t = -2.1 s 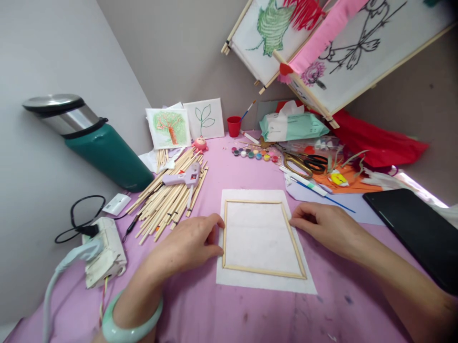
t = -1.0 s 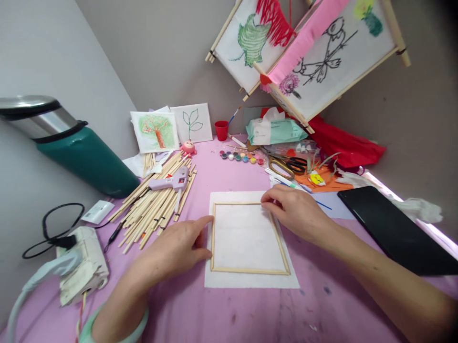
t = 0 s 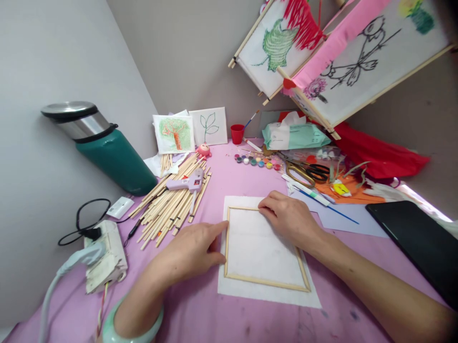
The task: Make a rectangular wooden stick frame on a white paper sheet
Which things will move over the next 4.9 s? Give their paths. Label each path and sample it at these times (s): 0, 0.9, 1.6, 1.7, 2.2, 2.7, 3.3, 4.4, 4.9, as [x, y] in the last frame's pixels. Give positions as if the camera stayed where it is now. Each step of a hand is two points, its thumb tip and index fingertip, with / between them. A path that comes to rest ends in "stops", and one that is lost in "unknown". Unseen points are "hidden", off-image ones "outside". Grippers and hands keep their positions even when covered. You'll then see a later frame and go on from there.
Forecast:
left hand: [222, 257]/[222, 248] [222, 257]/[229, 237] [224, 257]/[230, 233] [224, 258]/[231, 233] [222, 258]/[229, 240] [225, 252]/[224, 223] [221, 247]/[222, 225] unknown
right hand: [263, 207]/[261, 211] [270, 208]/[265, 209] [286, 289]/[291, 289] [286, 288]/[292, 290] [282, 282]/[289, 288] [399, 245]/[422, 234] [401, 244]/[444, 234] unknown

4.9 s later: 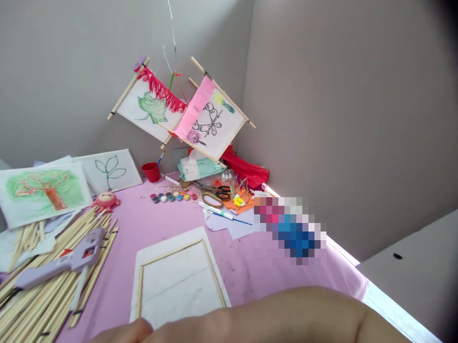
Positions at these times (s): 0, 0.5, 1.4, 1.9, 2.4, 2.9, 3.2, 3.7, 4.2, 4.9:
right hand: outside outside [207, 238]/[208, 241] [205, 238]/[207, 242] [207, 237]/[206, 241] [206, 238]/[206, 242] [206, 238]/[206, 241] [223, 275]/[231, 275] [225, 283]/[236, 282] [225, 282]/[235, 280]

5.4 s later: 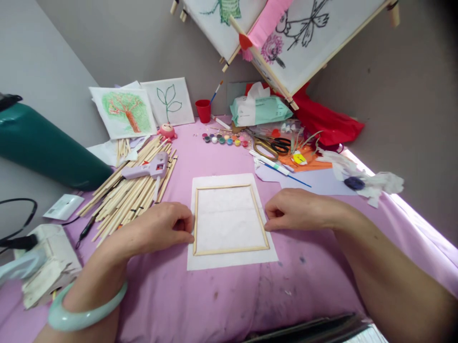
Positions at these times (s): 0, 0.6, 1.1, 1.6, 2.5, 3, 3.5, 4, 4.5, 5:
left hand: [191, 237]/[185, 237] [189, 237]/[184, 237] [190, 238]/[186, 237] [191, 238]/[186, 238] [190, 238]/[185, 237] [191, 237]/[184, 237] [191, 238]/[185, 236] [186, 234]/[188, 234] [182, 203]/[194, 195] [183, 203]/[193, 199]
right hand: [271, 225]/[283, 227] [268, 223]/[280, 226] [267, 223]/[281, 225] [265, 223]/[279, 225] [267, 222]/[281, 224] [267, 223]/[278, 225] [268, 222]/[279, 224] [269, 216]/[280, 219] [264, 190]/[263, 192] [262, 189]/[263, 192]

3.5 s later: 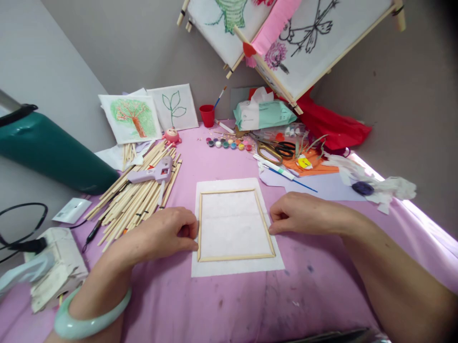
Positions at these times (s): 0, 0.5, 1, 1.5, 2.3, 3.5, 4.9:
thin blue paintbrush: [294, 181] [294, 181] [294, 181] [294, 181] [294, 181] [285, 177] [283, 182]
left hand: [195, 243]/[189, 242] [190, 239]/[192, 240] [186, 207]/[198, 199] [187, 207]/[197, 203] [190, 206]/[197, 201] [190, 202]/[195, 202] [195, 207]/[195, 209]
right hand: [273, 228]/[285, 230] [274, 222]/[285, 225] [268, 194]/[268, 197] [266, 194]/[268, 196] [281, 170]/[281, 171] [288, 166]/[292, 162] [261, 189]/[262, 192]

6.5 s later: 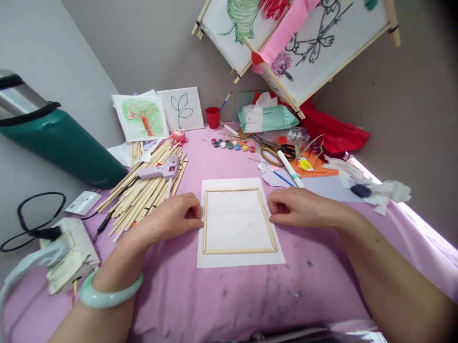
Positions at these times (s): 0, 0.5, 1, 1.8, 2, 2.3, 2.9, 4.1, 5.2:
left hand: [202, 221]/[197, 221] [201, 222]/[196, 222] [198, 223]/[196, 224] [201, 213]/[202, 212] [199, 207]/[205, 196] [199, 208]/[207, 195] [198, 205]/[207, 197] [203, 207]/[207, 200] [204, 212]/[208, 200]
right hand: [275, 216]/[282, 216] [277, 218]/[281, 218] [274, 219]/[281, 217] [263, 185]/[260, 187] [262, 186]/[260, 189] [262, 186]/[260, 189] [261, 186]/[260, 189] [258, 186]/[257, 188] [233, 186]/[231, 191]

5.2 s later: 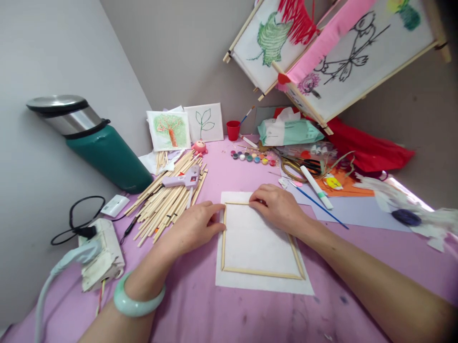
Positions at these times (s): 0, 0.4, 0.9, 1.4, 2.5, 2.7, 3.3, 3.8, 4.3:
white marker with green band: [316, 187] [316, 187] [316, 187] [316, 187] [316, 187] [316, 187] [319, 184] [321, 182] [322, 171]
left hand: [224, 225]/[227, 212] [223, 225]/[228, 213] [224, 226]/[227, 212] [224, 226]/[226, 213] [224, 221]/[225, 210] [224, 222]/[226, 211] [214, 201]/[217, 205] [207, 194]/[204, 198] [210, 194]/[206, 200]
right hand: [253, 201]/[251, 205] [253, 200]/[251, 205] [256, 198]/[254, 199] [299, 199]/[297, 203] [287, 182]/[286, 184] [287, 182]/[283, 185] [288, 171]/[284, 173] [320, 183]/[321, 187] [321, 182]/[325, 185]

